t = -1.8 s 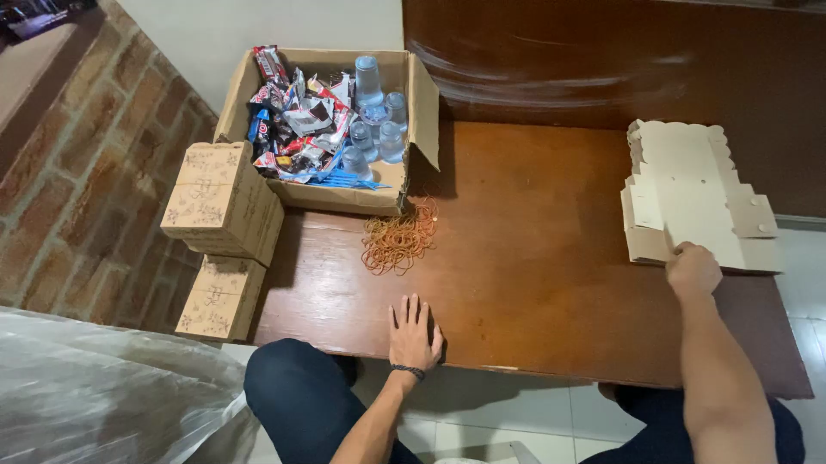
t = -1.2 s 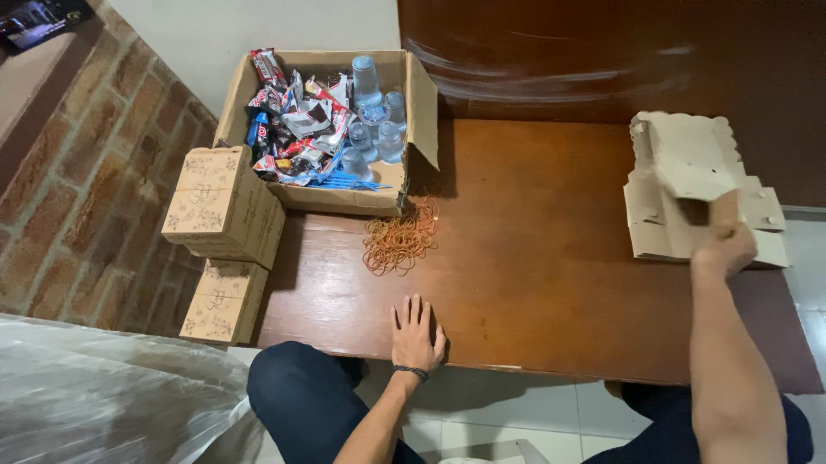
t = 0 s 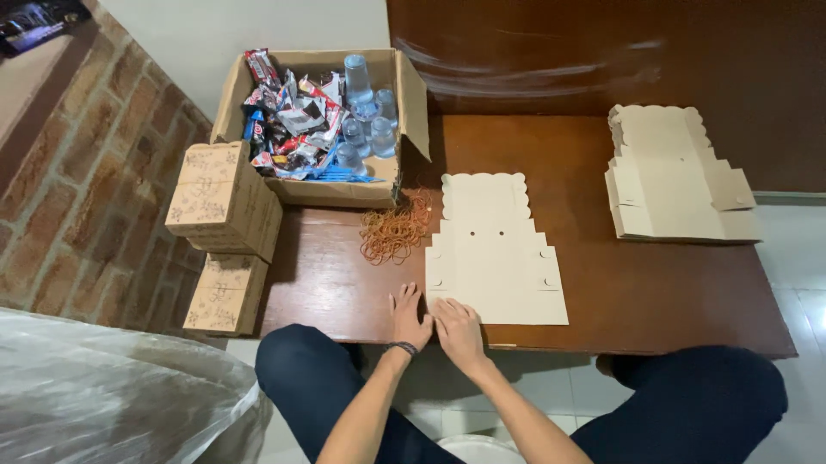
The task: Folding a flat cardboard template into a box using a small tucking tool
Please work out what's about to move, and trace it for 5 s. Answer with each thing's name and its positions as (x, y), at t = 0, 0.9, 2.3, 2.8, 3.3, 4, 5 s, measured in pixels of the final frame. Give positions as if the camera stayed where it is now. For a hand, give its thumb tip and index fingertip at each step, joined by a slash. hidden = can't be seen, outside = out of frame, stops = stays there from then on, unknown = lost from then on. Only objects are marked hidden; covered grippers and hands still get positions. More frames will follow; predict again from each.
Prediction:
flat cardboard box template: (490, 251) (484, 252) (472, 251) (477, 250) (474, 256) stops
left hand: (429, 314)/(420, 290) (436, 301)/(413, 289) (437, 320)/(436, 301) (450, 328)/(443, 291) (440, 309)/(439, 307) (443, 296)/(442, 295) (436, 325)/(440, 301)
right hand: (436, 319)/(431, 308) (526, 309)/(557, 297) (501, 320)/(502, 299) (481, 328)/(505, 298) (499, 311)/(499, 306) (500, 305)/(501, 300) (500, 338)/(500, 299)

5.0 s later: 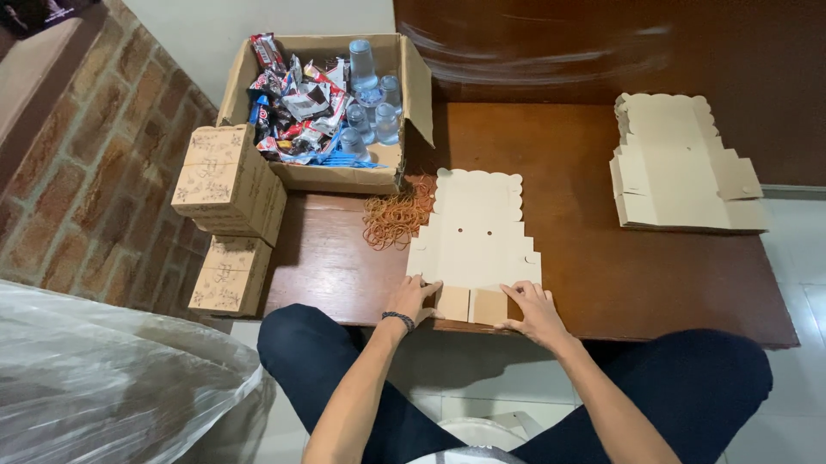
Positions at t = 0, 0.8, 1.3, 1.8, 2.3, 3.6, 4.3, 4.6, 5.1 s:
left hand: (436, 312)/(440, 288) (443, 317)/(439, 308) (439, 335)/(447, 296) (449, 304)/(449, 299) (456, 338)/(447, 313) (440, 310)/(406, 281) (448, 309)/(430, 273) (452, 307)/(439, 268) (447, 312)/(440, 258)
right hand: (499, 325)/(500, 287) (493, 320)/(497, 303) (493, 342)/(495, 298) (501, 323)/(500, 291) (489, 344)/(498, 311) (500, 305)/(536, 282) (491, 309)/(505, 286) (490, 308)/(502, 278) (485, 312)/(498, 260)

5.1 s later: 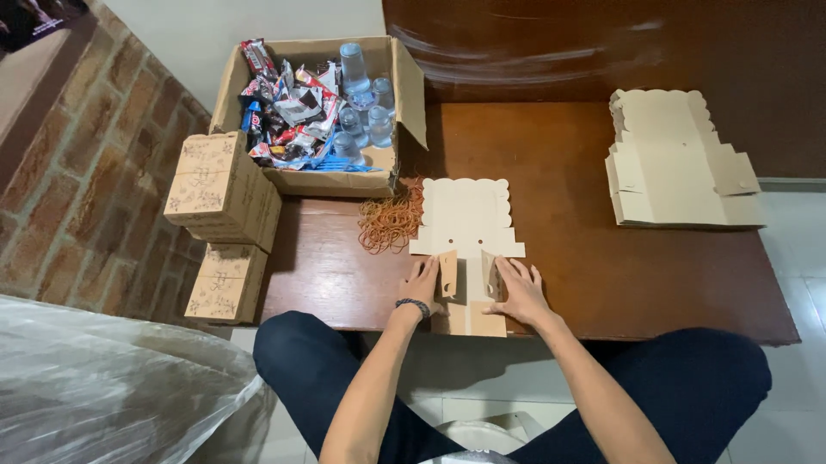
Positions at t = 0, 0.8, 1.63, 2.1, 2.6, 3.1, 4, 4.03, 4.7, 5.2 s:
left hand: (445, 313)/(437, 259) (443, 307)/(440, 269) (446, 300)/(443, 294) (447, 302)/(441, 304) (448, 291)/(430, 279) (450, 304)/(428, 289) (436, 301)/(403, 273) (437, 301)/(404, 272) (443, 298)/(413, 262) (447, 298)/(435, 261)
right hand: (483, 313)/(495, 260) (484, 313)/(493, 271) (489, 311)/(496, 295) (497, 306)/(499, 301) (490, 301)/(500, 291) (486, 298)/(498, 295) (496, 298)/(530, 276) (496, 298)/(531, 274) (493, 296)/(513, 269) (490, 297)/(496, 263)

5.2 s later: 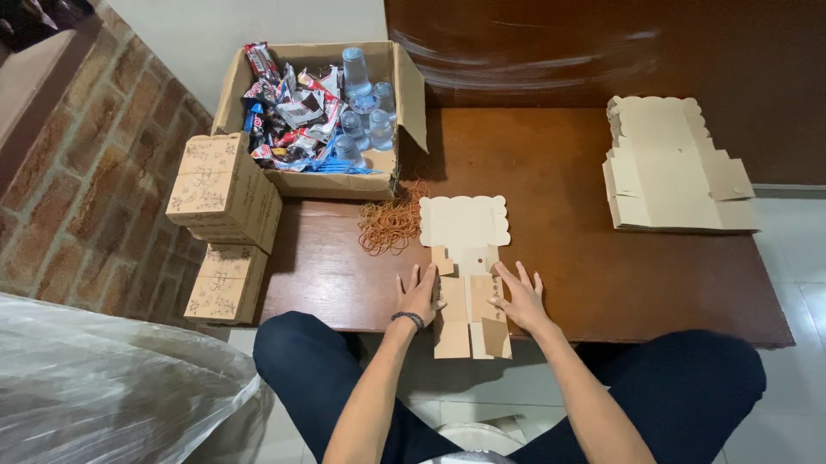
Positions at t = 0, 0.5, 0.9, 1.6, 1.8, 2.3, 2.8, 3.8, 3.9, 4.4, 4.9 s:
flat cardboard box template: (466, 278) (468, 278) (467, 277) (466, 278) (468, 277) (469, 284) (469, 300) stops
left hand: (445, 301)/(433, 264) (436, 291)/(439, 249) (432, 284)/(439, 249) (440, 298)/(440, 266) (443, 299)/(441, 272) (449, 306)/(442, 283) (442, 298)/(435, 291) (446, 293)/(434, 262) (446, 293)/(437, 263) (440, 293)/(438, 254) (434, 271)/(437, 237)
right hand: (488, 300)/(494, 266) (484, 301)/(492, 256) (487, 299)/(489, 249) (488, 298)/(491, 270) (491, 298)/(494, 276) (494, 304)/(495, 286) (494, 298)/(496, 299) (490, 293)/(517, 254) (490, 295)/(508, 254) (487, 296)/(494, 248) (488, 292)/(488, 229)

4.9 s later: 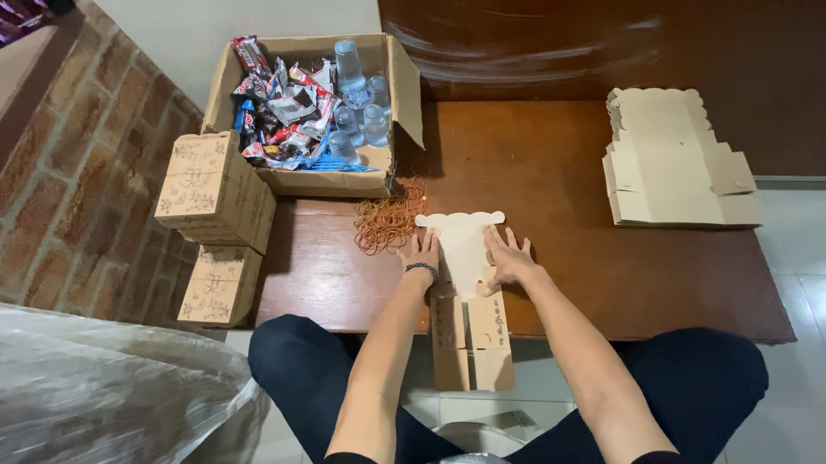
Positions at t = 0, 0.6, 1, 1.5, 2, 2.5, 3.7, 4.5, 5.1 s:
flat cardboard box template: (466, 300) (467, 300) (465, 298) (464, 300) (463, 299) (465, 301) (465, 277) (470, 269) (468, 269)
left hand: (431, 272)/(434, 237) (430, 259)/(439, 240) (430, 268)/(442, 248) (435, 286)/(432, 263) (434, 289)/(431, 277) (435, 285)/(434, 272) (433, 344)/(445, 310) (473, 356)/(474, 328) (457, 349)/(467, 320)
right hand: (486, 294)/(486, 229) (487, 295)/(484, 236) (485, 292)/(483, 249) (481, 293)/(485, 261) (482, 292)/(488, 273) (489, 286)/(489, 278) (494, 359)/(497, 318) (489, 354)/(487, 321) (487, 345)/(487, 324)

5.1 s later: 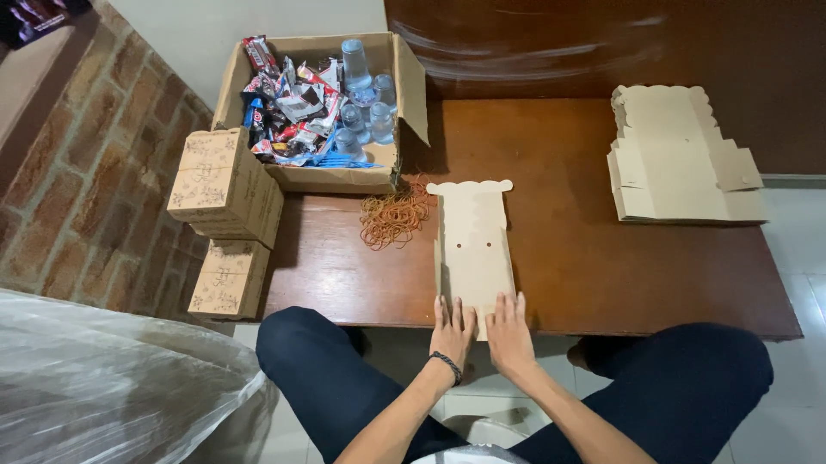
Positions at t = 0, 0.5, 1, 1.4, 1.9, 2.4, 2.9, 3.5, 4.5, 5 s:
left hand: (464, 340)/(474, 312) (453, 322)/(463, 302) (449, 323)/(456, 312) (449, 306)/(447, 308) (449, 294)/(445, 296) (449, 298)/(450, 285) stops
right hand: (493, 336)/(494, 316) (512, 340)/(499, 303) (512, 337)/(501, 309) (517, 324)/(504, 308) (503, 298)/(518, 304) (506, 299)/(517, 282) (474, 310)/(478, 294) (453, 337)/(455, 301) (484, 327)/(510, 299) (491, 317)/(534, 284)

